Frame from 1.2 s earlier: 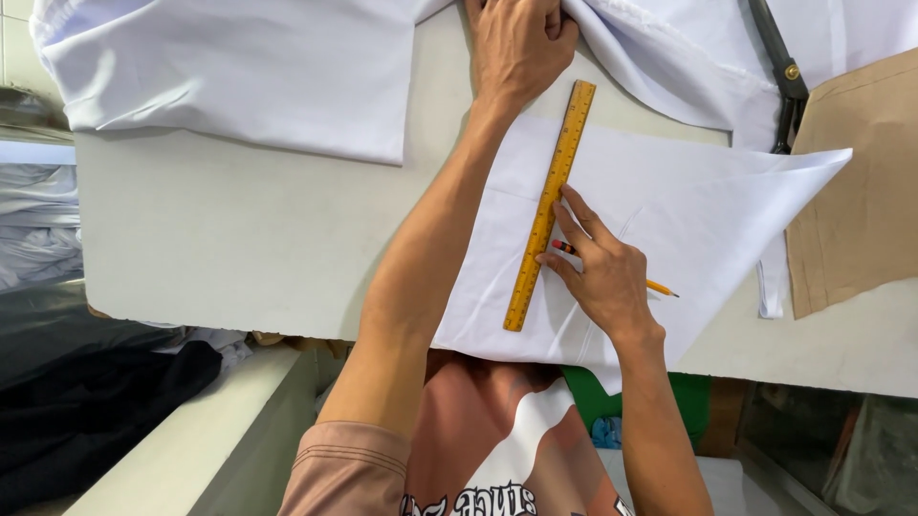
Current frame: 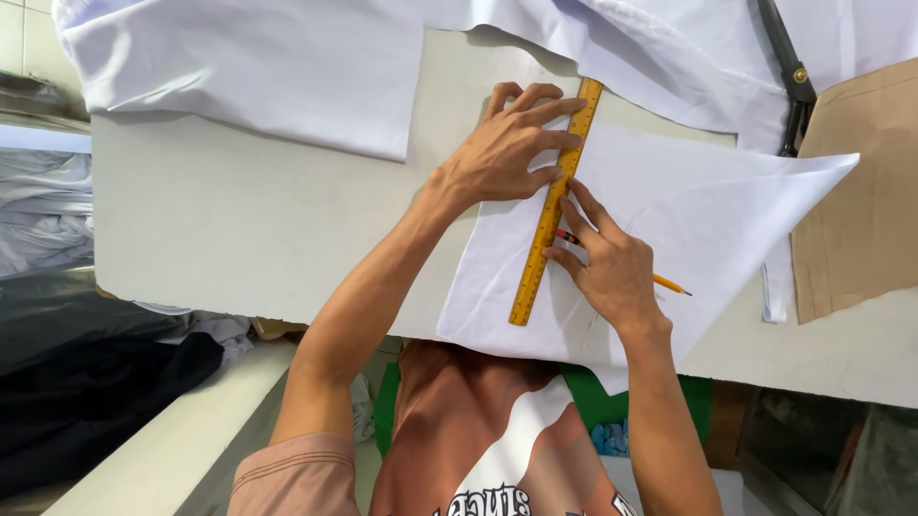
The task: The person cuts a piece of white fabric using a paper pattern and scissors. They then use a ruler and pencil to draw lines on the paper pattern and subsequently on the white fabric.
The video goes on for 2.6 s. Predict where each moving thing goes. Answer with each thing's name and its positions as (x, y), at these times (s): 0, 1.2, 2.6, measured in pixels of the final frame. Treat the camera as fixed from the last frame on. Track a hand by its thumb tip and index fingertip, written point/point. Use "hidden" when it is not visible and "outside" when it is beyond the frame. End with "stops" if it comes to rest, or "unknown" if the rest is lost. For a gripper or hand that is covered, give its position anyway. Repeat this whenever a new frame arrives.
yellow pencil: (628, 265) (629, 264) (405, 168)
left hand: (559, 170)/(577, 150) (542, 219)/(555, 163) (539, 209)/(560, 160)

